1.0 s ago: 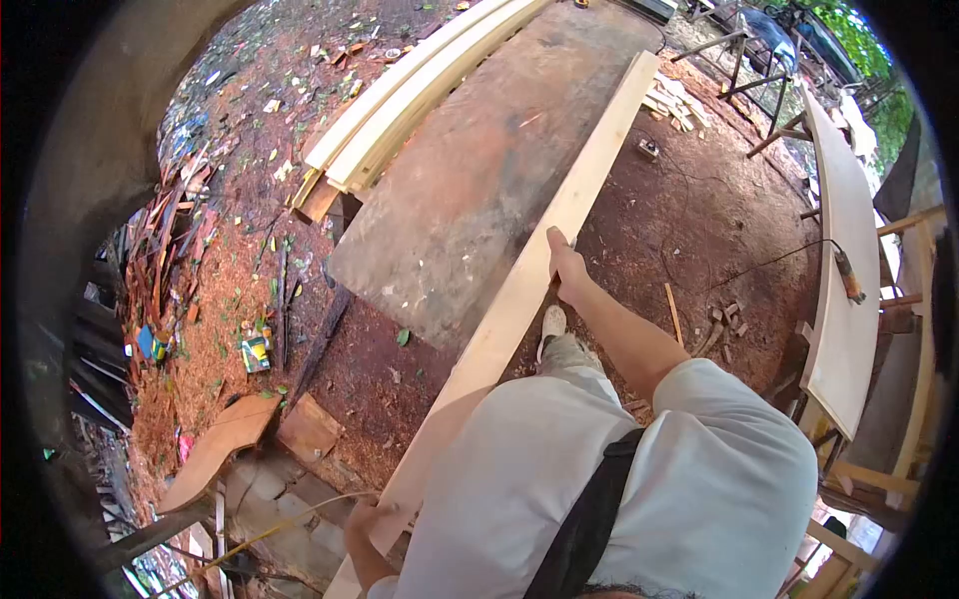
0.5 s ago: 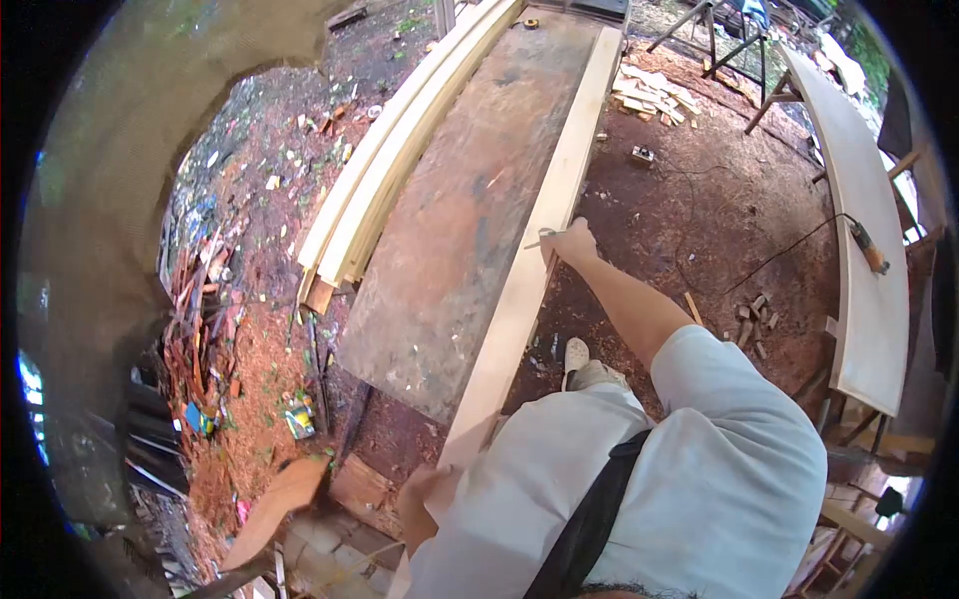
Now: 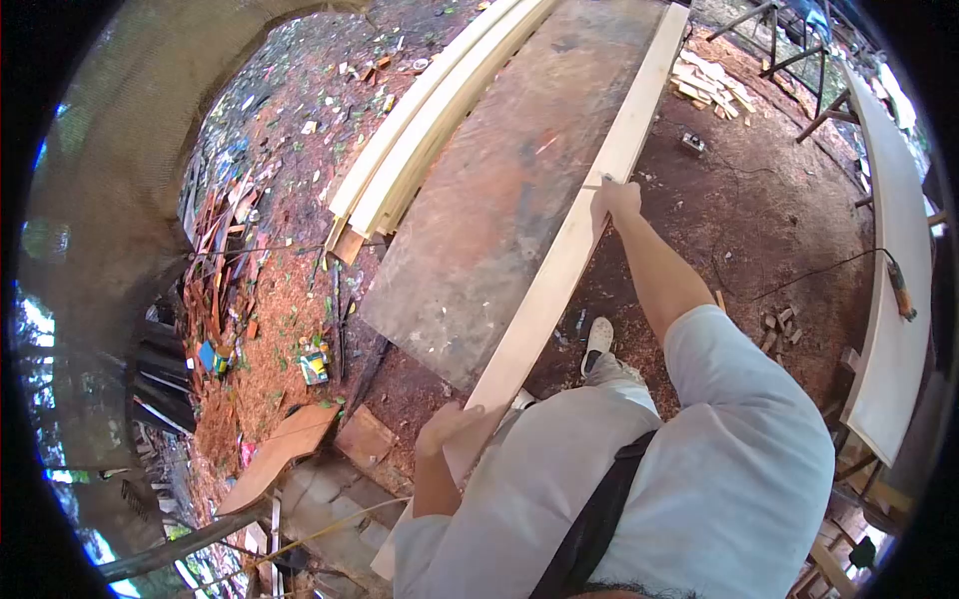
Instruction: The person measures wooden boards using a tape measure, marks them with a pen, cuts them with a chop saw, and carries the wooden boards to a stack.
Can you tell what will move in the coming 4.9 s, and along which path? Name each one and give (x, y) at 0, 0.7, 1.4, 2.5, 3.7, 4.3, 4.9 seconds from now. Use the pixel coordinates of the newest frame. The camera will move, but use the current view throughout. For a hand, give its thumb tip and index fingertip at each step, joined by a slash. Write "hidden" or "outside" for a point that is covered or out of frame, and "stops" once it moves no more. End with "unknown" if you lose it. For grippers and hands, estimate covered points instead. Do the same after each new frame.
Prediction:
long pale wooden board: (545, 297) (582, 224) (565, 137) (606, 55) (631, 6) stops
silver-white pen: (593, 187) (668, 263) (711, 198) (765, 96) outside stops
left hand: (479, 408)/(465, 413) (546, 348)/(517, 329) (533, 228)/(516, 206) (610, 82)/(583, 86) (615, 32)/(610, 40) (610, 32)/(602, 36) (610, 33)/(601, 37)
right hand: (600, 178)/(625, 189) (659, 258)/(659, 270) (705, 199)/(706, 202) (755, 94)/(755, 99) outside stops

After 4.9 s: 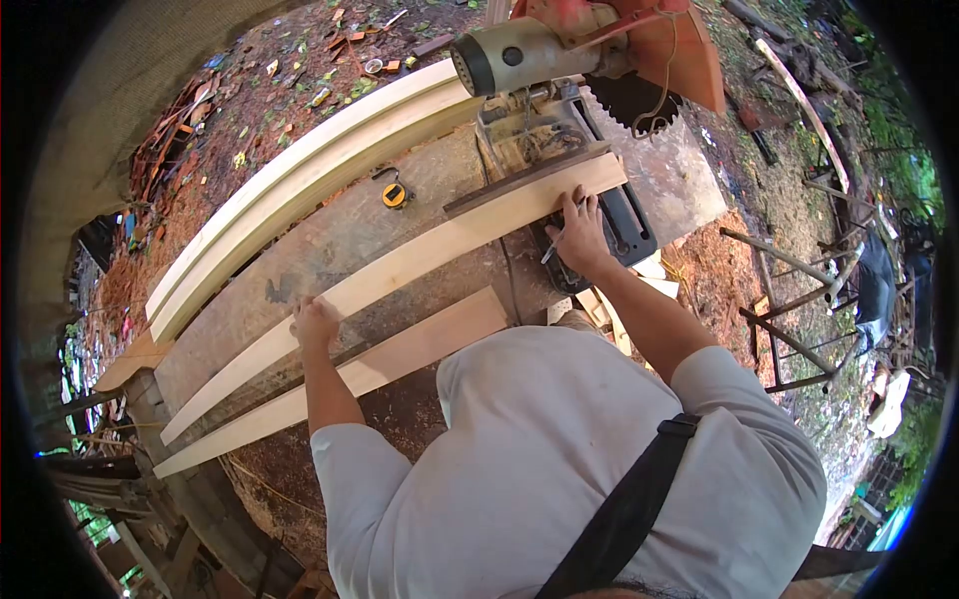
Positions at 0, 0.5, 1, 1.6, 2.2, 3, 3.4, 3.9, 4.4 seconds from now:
long pale wooden board: (370, 283) (348, 299) (362, 290) (372, 284) (378, 278) (376, 282) (378, 282) (374, 294) (386, 291)
red and grey chop saw: (599, 48) (599, 48) (607, 39) (623, 106) (622, 112) (616, 128) (611, 133) (605, 66) (598, 35)
silver-white pen: (548, 252) (562, 207) (612, 144) (677, 63) (680, 76) (685, 116) (686, 146) (691, 76) (697, 224)
left hand: (324, 309)/(318, 304) (429, 277)/(409, 250) (490, 248)/(457, 234) (490, 245)/(456, 234) (491, 244)/(457, 234) (491, 244)/(458, 236) (492, 244)/(457, 231) (439, 262)/(434, 253) (426, 274)/(429, 264)
right hand: (551, 229)/(570, 192) (537, 217)/(561, 209) outside (630, 98)/(639, 127) (637, 110)/(645, 139) (642, 142)/(645, 163) (645, 163)/(639, 172) (685, 54)/(680, 56) (701, 216)/(699, 217)

